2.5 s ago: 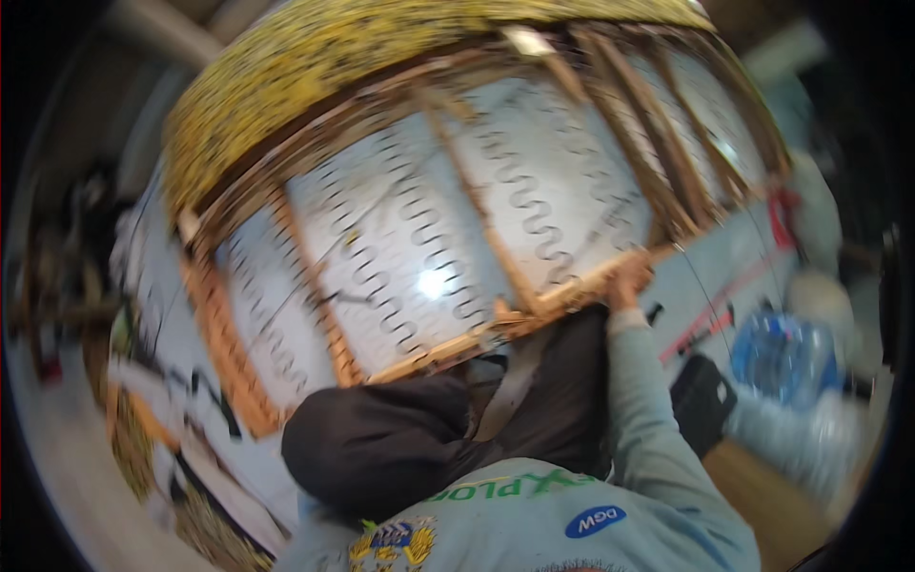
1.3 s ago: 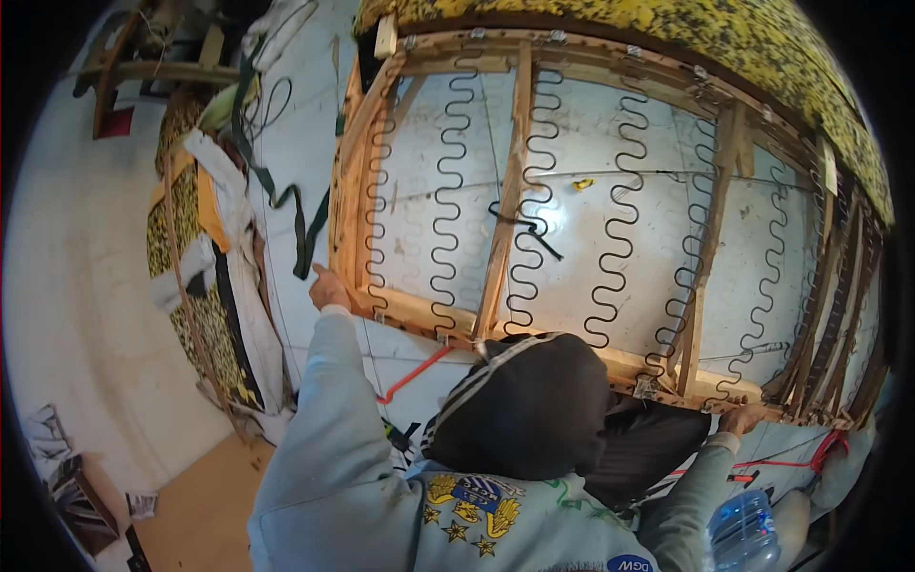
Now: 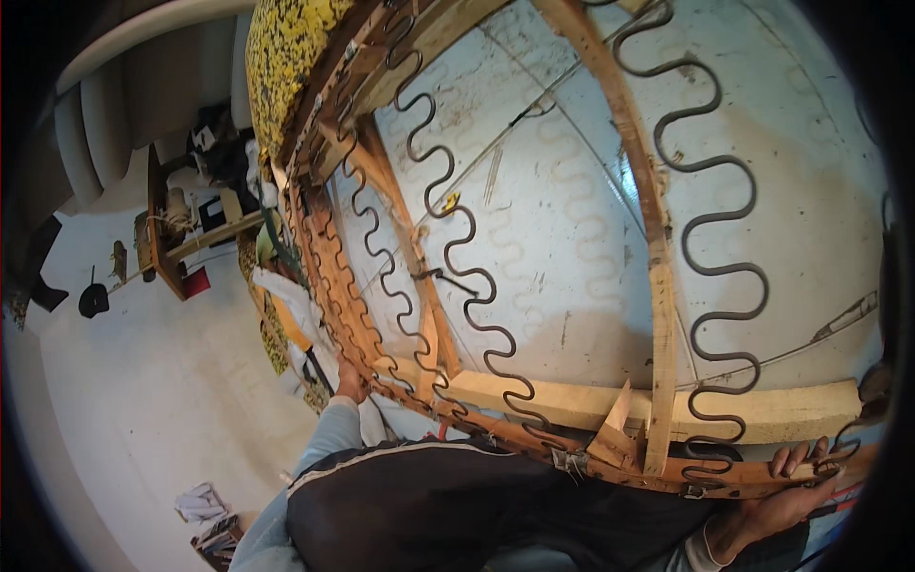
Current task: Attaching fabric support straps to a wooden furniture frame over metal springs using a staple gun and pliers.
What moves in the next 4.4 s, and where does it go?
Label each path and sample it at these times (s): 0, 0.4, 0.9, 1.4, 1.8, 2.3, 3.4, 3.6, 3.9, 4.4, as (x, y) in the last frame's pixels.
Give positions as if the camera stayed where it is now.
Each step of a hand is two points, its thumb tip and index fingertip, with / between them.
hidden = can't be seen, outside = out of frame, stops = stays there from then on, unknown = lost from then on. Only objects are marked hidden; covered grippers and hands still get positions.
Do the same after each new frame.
wooden sofa frame with springs and yellow foam back: (572, 179) (599, 147) (606, 143) (605, 142) (609, 139) (653, 105) (631, 116) (639, 103) (584, 137) (517, 153)
left hand: (336, 348)/(363, 349) (340, 345)/(352, 338) (360, 354)/(377, 354) (354, 367)/(360, 364) (367, 357)/(374, 357) (368, 355)/(378, 358) (355, 353)/(371, 354) (335, 359)/(350, 366) (340, 350)/(361, 349) (346, 346)/(368, 349)
right hand: (835, 468)/(827, 439) (842, 463)/(835, 440) (847, 450)/(839, 433) (850, 458)/(839, 448) (847, 440)/(844, 422) (785, 122)/(762, 94) (738, 386)/(788, 352) (595, 445)/(619, 427) (574, 432)/(593, 418) (588, 418)/(602, 422)

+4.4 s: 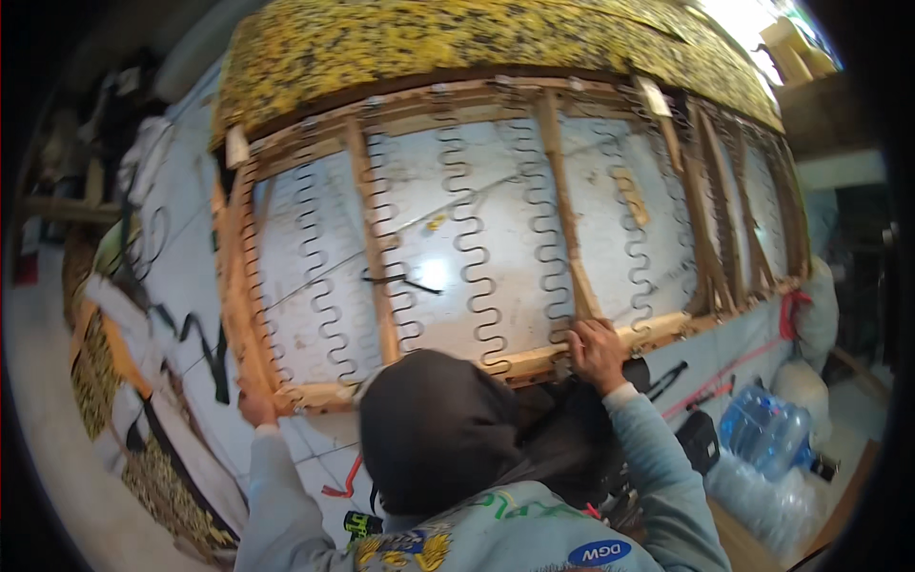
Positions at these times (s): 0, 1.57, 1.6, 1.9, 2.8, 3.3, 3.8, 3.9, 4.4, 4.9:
wooden sofa frame with springs and yellow foam back: (529, 193) (444, 178) (442, 178) (403, 200) (460, 218) (474, 208) (393, 156) (392, 155) (384, 141) (408, 161)
left hand: (237, 374)/(252, 386) (240, 367)/(251, 372) (240, 366)/(251, 371) (239, 363)/(256, 370) (209, 263)/(208, 265) (219, 188)/(223, 197) (226, 127)/(217, 138) (226, 129)/(217, 138) (221, 128)/(223, 134) (229, 132)/(223, 142)
right hand: (572, 332)/(576, 337) (579, 325)/(576, 332) (577, 325)/(579, 330) (490, 336)/(528, 318) (370, 409)/(418, 409) (369, 415)/(420, 411) (376, 336)/(400, 336) (364, 257)/(387, 251) (364, 156)/(381, 165) (365, 160)/(383, 164)

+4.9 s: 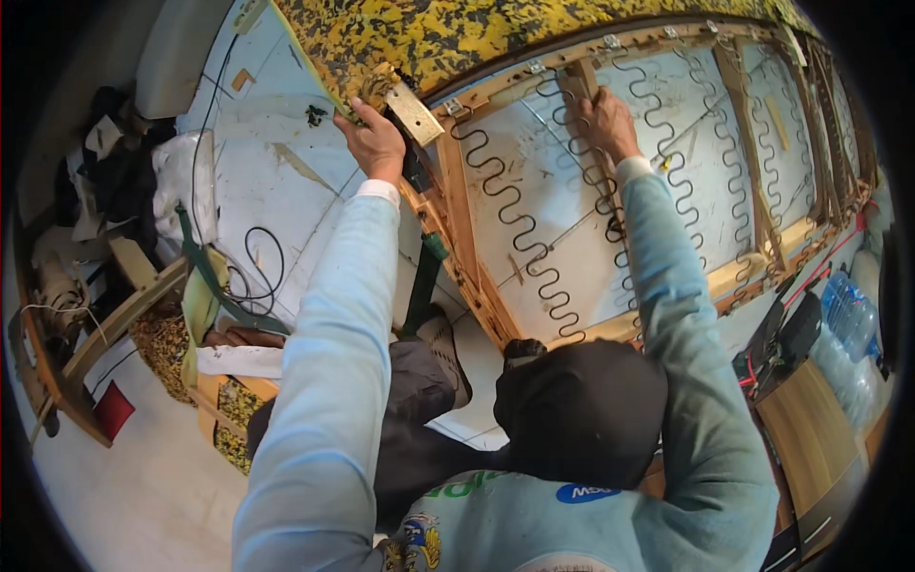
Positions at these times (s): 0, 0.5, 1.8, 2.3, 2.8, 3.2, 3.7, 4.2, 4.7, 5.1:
wooden sofa frame with springs and yellow foam back: (672, 122) (698, 105) (694, 106) (713, 115) (730, 136) (729, 133) (700, 132) (693, 113) (694, 96) (691, 83)
left hand: (361, 98)/(335, 114) (363, 66)/(346, 46) (564, 33)/(571, 3) (551, 34)/(562, 0) (530, 87)/(496, 24) (625, 52)/(616, 34) (612, 34)/(582, 30) (591, 67)/(584, 32) (595, 63)/(584, 33) (597, 59)/(589, 34)
right hand: (578, 99)/(592, 99) (574, 102)/(586, 101) (564, 103)/(566, 98) (750, 224)/(760, 213) (738, 291)/(728, 293) (739, 294)/(730, 295) (738, 296)/(722, 293) (736, 297)/(722, 296) (737, 304)/(724, 299) (740, 306)/(725, 302)

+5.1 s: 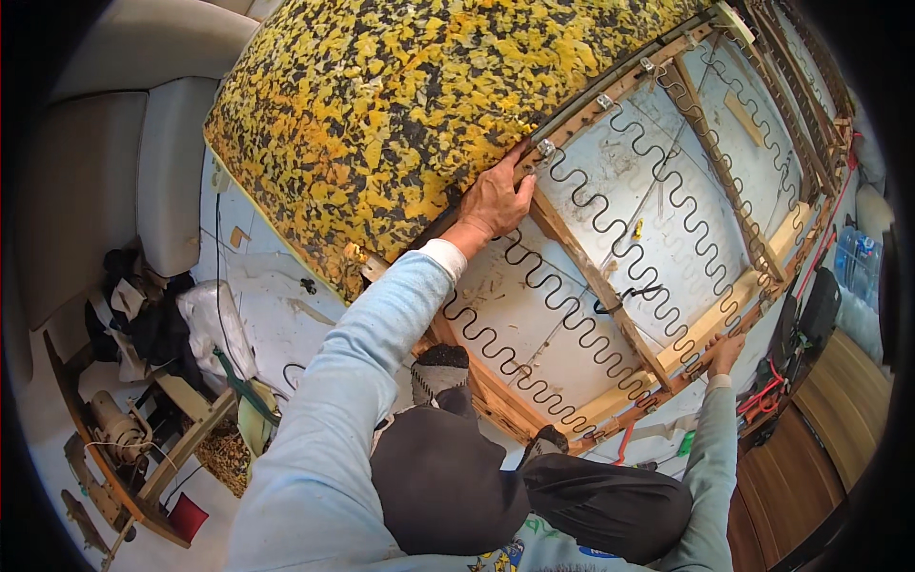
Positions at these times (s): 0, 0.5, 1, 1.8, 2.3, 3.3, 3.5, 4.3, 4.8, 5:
wooden sofa frame with springs and yellow foam back: (643, 136) (653, 153) (616, 161) (643, 180) (634, 177) (658, 192) (651, 187) (650, 188) (654, 180) (661, 181)
left hand: (536, 175)/(524, 143) (535, 172)/(530, 146) (526, 238)/(526, 192) (546, 222)/(544, 219) (549, 242)/(553, 202) (541, 181)/(513, 168) (537, 170)/(510, 166) (527, 170)/(499, 180) (523, 169)/(490, 177) (528, 167)/(494, 174)

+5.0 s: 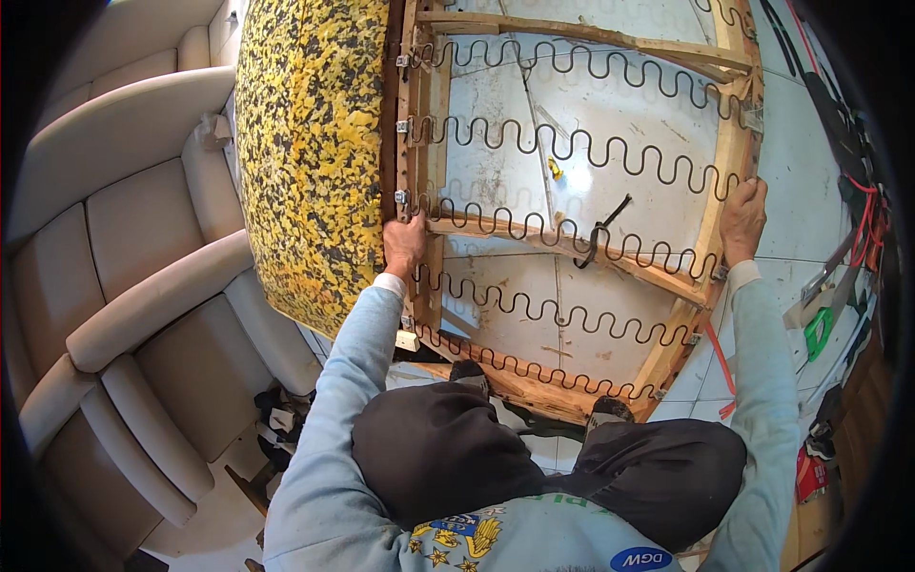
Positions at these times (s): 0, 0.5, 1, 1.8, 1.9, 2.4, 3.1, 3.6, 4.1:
wooden sofa frame with springs and yellow foam back: (508, 122) (511, 131) (519, 127) (498, 113) (496, 110) (517, 78) (467, 103) (473, 103) (527, 94)
left hand: (421, 208)/(414, 227) (418, 209)/(409, 229) (414, 205)/(402, 222) (422, 209)/(417, 225) (422, 209)/(418, 222) (364, 221)/(335, 207) (361, 204)/(332, 191) (360, 205)/(328, 191) unknown

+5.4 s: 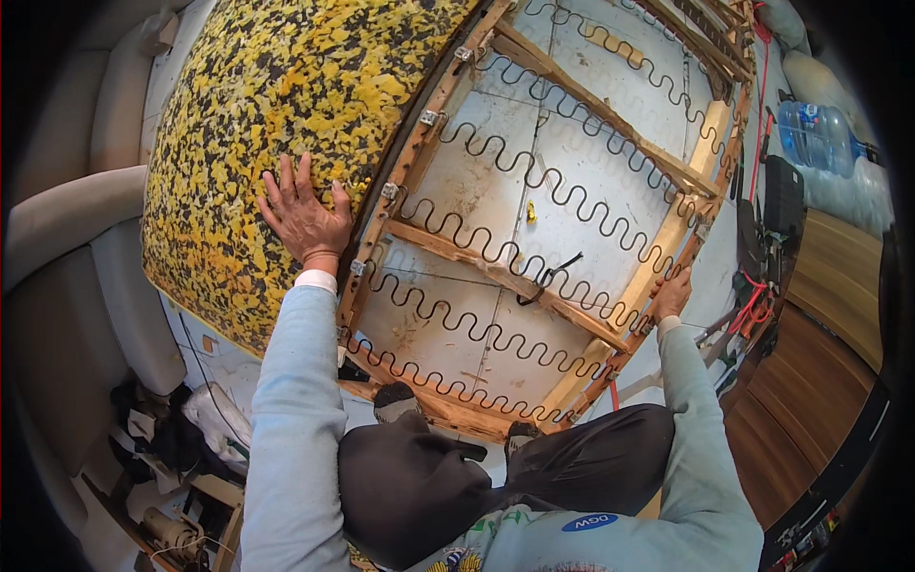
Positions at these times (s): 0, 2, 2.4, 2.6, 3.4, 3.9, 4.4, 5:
wooden sofa frame with springs and yellow foam back: (508, 143) (512, 143) (547, 136) (556, 146) (499, 135) (496, 131) (497, 133) (501, 143)
left hand: (334, 182)/(308, 152) (332, 183)/(305, 153) (328, 184)/(302, 152) (327, 183)/(298, 155) (208, 250)/(301, 199) (208, 276)/(297, 252) (304, 251)/(277, 243) (333, 172)/(273, 168)

